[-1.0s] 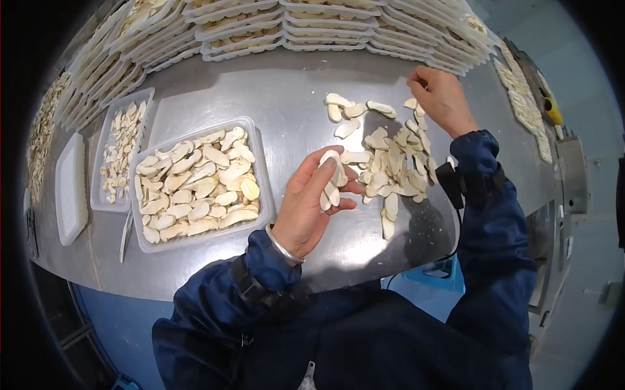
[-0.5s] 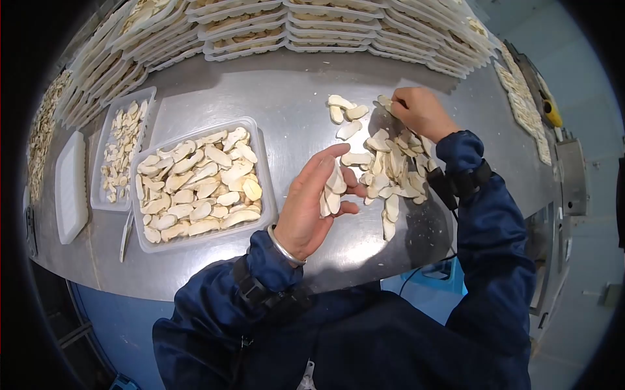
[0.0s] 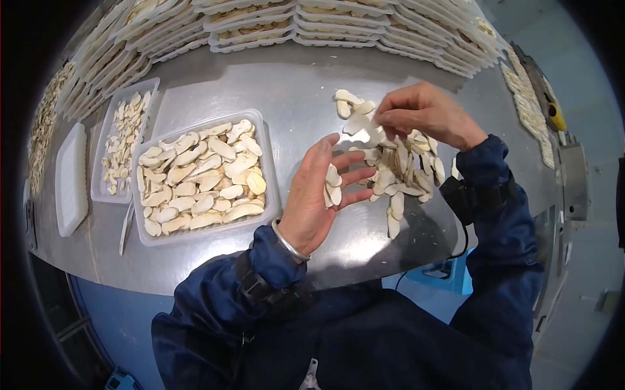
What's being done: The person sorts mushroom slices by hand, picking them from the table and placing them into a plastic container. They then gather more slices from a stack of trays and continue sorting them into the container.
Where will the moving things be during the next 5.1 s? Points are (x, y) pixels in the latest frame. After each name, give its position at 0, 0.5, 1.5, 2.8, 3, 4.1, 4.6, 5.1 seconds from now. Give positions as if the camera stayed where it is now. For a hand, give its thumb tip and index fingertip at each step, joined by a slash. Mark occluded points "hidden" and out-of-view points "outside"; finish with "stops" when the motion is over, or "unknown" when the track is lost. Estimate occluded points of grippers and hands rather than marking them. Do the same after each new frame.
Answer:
handful of mushroom slices: (332, 187) (333, 189) (336, 188) (363, 227) (342, 197) (350, 202) (348, 200) (354, 210)
loose pile of mushroom slices: (402, 164) (402, 164) (402, 164) (407, 162) (404, 148) (406, 147) (406, 147) (399, 155)
long mushroom slice: (359, 123) (336, 170) hidden hidden hidden hidden hidden hidden
pale mushroom slice: (348, 97) (357, 94) (344, 178) hidden hidden hidden hidden hidden
broad mushroom slice: hidden hidden hidden (424, 150) (430, 153) (359, 194) (355, 194) hidden
left hand: (334, 149)/(345, 142) (320, 148)/(354, 162) (332, 154)/(349, 155) (387, 214)/(392, 189) (359, 178)/(356, 149) (355, 166)/(372, 168) (358, 172)/(369, 165) (375, 193)/(379, 175)
right hand: (386, 112)/(381, 116) (366, 96)/(372, 91) (394, 99)/(383, 85) (434, 155)/(433, 153) (440, 156)/(436, 160) (441, 171)/(437, 180) (445, 160)/(444, 156) (408, 146)/(410, 134)

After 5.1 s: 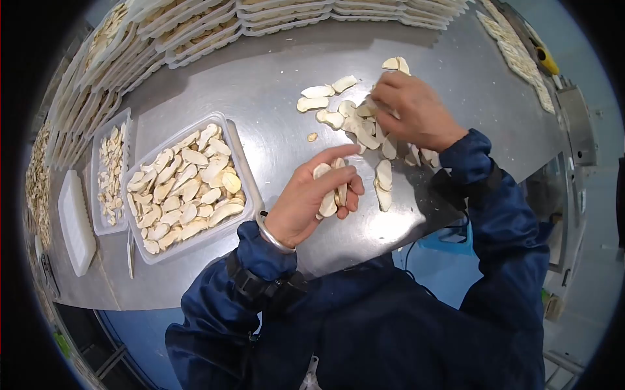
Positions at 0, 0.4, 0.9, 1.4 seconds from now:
handful of mushroom slices: (331, 189) (334, 191) (336, 195) (347, 206)
loose pile of mushroom slices: (369, 122) (399, 119) (388, 132) (387, 130)
left hand: (347, 167)/(353, 147) (354, 173)/(366, 157) (351, 171)/(347, 143) (372, 193)/(377, 168)
right hand: (382, 110)/(381, 97) (446, 102)/(445, 94) (426, 150)/(408, 142) (403, 122)/(415, 114)

